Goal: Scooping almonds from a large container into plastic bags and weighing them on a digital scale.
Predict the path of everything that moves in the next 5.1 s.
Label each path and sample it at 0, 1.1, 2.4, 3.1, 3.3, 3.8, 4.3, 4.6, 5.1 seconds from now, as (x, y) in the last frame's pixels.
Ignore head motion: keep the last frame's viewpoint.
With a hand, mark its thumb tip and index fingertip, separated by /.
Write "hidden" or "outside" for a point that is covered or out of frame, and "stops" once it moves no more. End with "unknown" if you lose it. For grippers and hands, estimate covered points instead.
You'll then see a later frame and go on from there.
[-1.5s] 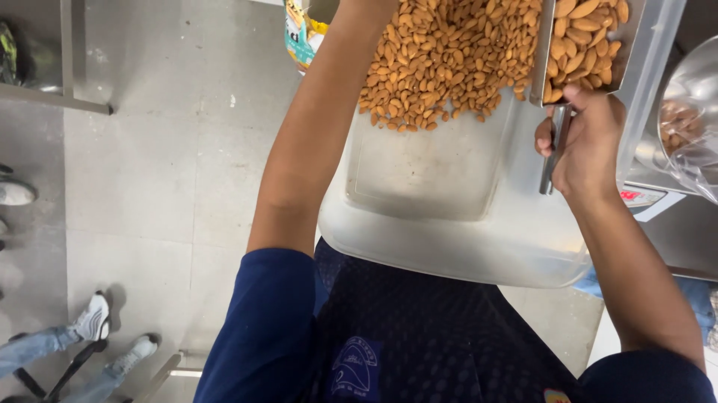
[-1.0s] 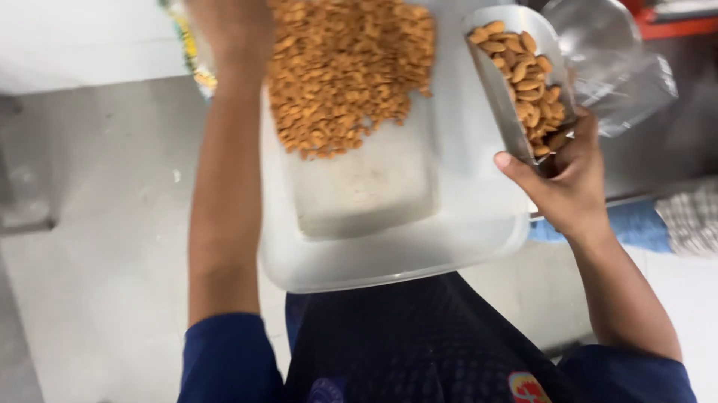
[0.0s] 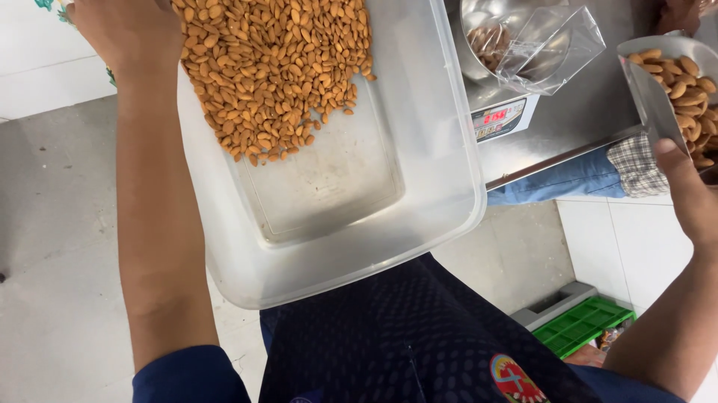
metal scoop: (680, 110) (657, 116) (648, 123) stops
left hand: outside/(142, 4) outside outside outside outside outside outside outside outside
right hand: (660, 148)/(673, 133) (634, 155)/(655, 152) (623, 161)/(647, 166) (625, 162)/(652, 161) stops

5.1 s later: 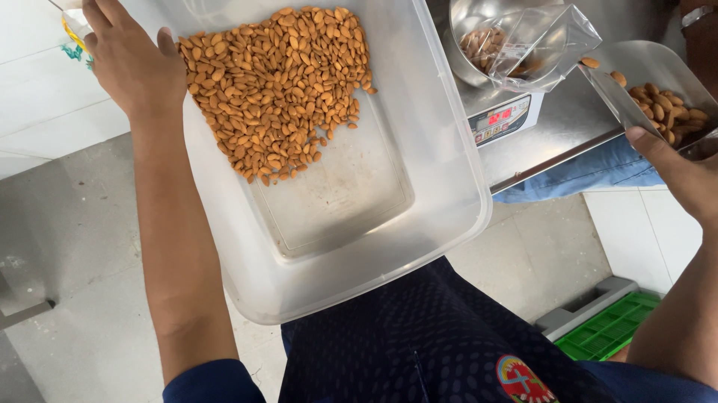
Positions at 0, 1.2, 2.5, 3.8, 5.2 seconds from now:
metal scoop: (652, 98) (656, 97) (655, 95) (660, 87) (589, 64)
left hand: (162, 41)/outside (161, 40)/outside (161, 39)/(103, 2) (163, 39)/outside (158, 36)/(119, 31)
right hand: (631, 141)/(670, 139) (632, 141)/(669, 135) (632, 141)/(660, 134) (634, 126)/(654, 94) (575, 135)/(605, 102)

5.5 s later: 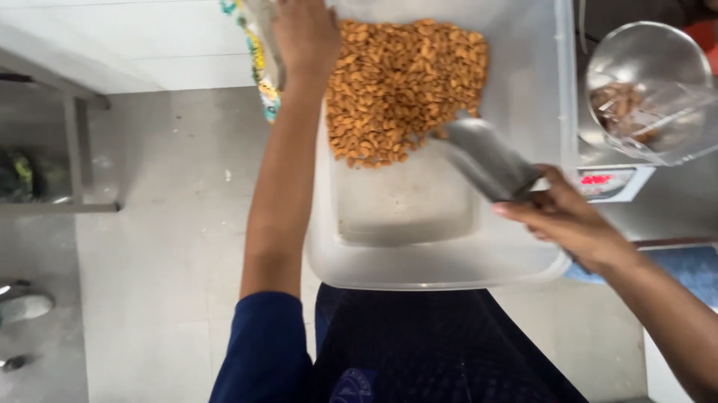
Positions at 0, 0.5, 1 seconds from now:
metal scoop: (491, 160) (414, 176) (371, 114)
right hand: (503, 211)/(527, 172) (404, 206)/(440, 190) (355, 139)/(400, 122)

